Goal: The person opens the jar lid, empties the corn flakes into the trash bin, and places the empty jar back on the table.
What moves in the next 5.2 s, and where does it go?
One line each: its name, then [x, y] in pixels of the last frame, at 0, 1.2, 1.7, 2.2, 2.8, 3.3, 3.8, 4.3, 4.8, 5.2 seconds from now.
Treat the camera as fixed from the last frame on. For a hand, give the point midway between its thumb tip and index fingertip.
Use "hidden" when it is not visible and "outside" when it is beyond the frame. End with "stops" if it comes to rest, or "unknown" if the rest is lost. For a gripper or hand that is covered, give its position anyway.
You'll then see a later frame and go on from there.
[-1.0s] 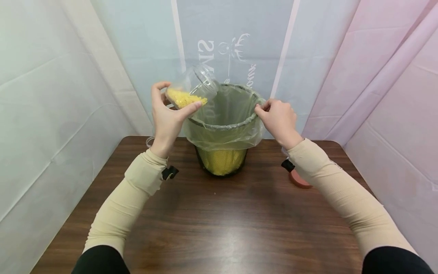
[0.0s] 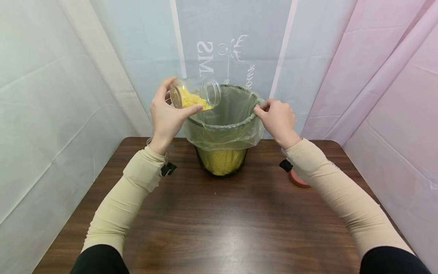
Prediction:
left hand: [191, 90] [191, 91] [193, 91] [193, 92] [192, 89] [189, 85] [190, 83] [189, 81] stops

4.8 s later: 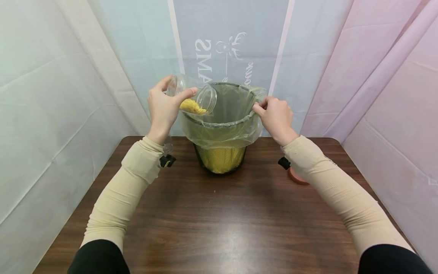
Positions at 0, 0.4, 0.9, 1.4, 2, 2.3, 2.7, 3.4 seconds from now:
left hand: [186, 78] [187, 77] [189, 77] [190, 79] [199, 83] [201, 83] [203, 84] unknown

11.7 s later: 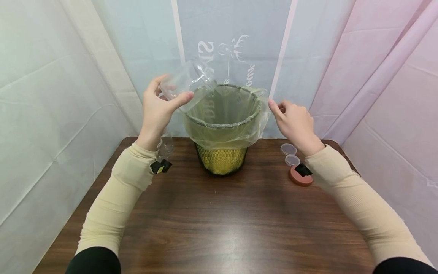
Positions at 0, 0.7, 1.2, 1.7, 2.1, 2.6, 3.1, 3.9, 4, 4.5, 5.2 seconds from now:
clear plastic jar: [188, 85] [165, 89] [159, 97] [156, 105] [159, 111] [166, 123] [169, 132] [169, 143] [169, 144] [167, 150] [158, 155]
left hand: [182, 82] [159, 91] [155, 100] [157, 105] [161, 112] [168, 127] [170, 136] [170, 145] [170, 146] [168, 152] [159, 158]
right hand: [277, 105] [281, 111] [281, 118] [282, 126] [277, 135] [274, 147] [274, 152] [279, 160] [280, 161] [284, 164] [291, 167]

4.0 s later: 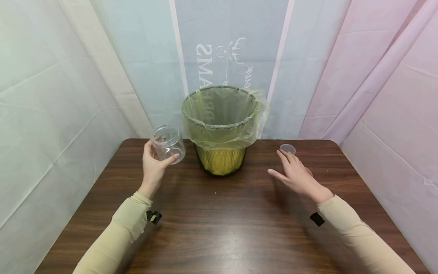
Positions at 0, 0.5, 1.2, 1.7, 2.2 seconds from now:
clear plastic jar: [169, 145] [166, 151] [158, 157] [153, 160] hidden
left hand: [170, 147] [168, 153] [159, 159] [154, 164] unknown
right hand: [278, 161] [283, 164] [289, 167] [295, 168] unknown

